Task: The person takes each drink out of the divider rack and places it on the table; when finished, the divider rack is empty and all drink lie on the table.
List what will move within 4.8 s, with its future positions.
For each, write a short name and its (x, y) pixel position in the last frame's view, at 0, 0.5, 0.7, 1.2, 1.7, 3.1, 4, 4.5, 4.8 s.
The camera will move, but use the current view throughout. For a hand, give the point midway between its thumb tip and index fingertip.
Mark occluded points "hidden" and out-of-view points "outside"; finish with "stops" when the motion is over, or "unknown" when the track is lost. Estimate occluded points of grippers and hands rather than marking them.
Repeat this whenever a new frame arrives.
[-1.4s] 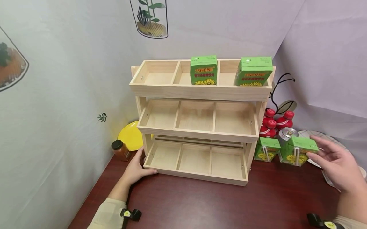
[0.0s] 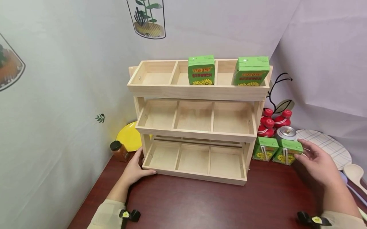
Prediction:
green drink carton: (251, 71) (251, 71) (251, 71) (251, 71) (251, 71) (252, 72) (262, 78) (266, 85) (268, 90)
right hand: (298, 148) (296, 146) (297, 142) (288, 128) (278, 100) (258, 68) (275, 73) (284, 81) (286, 86)

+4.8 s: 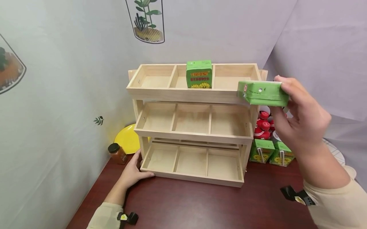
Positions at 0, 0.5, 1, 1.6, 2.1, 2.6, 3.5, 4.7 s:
green drink carton: (264, 93) (276, 106) (289, 119) (289, 138) (282, 149) (272, 160) (266, 164) (265, 164)

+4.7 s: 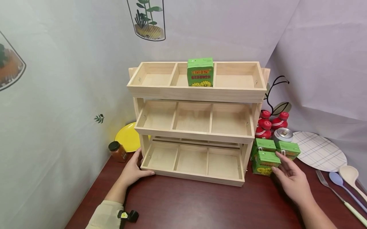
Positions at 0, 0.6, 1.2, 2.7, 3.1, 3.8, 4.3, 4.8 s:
green drink carton: (266, 163) (259, 169) stops
right hand: (275, 162) (275, 163) (284, 156) (262, 109) (248, 95) (214, 79) (200, 65) (201, 69)

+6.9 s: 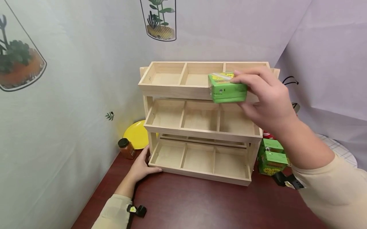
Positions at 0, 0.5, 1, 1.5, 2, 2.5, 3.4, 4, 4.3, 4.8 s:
green drink carton: (228, 88) (249, 95) (263, 114) (279, 127) (298, 140) (307, 148) (308, 164) (301, 169) (300, 168) hidden
right hand: (235, 84) (258, 91) (273, 111) (292, 125) (308, 140) (317, 147) (319, 166) (310, 169) (309, 166) unknown

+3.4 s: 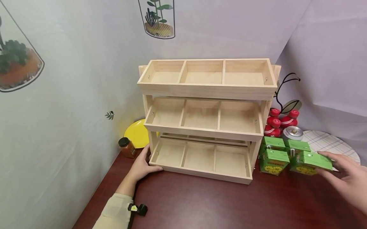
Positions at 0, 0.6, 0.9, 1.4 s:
green drink carton: (310, 163) (303, 167) (302, 166) hidden
right hand: (322, 164) (313, 167) (311, 164) unknown

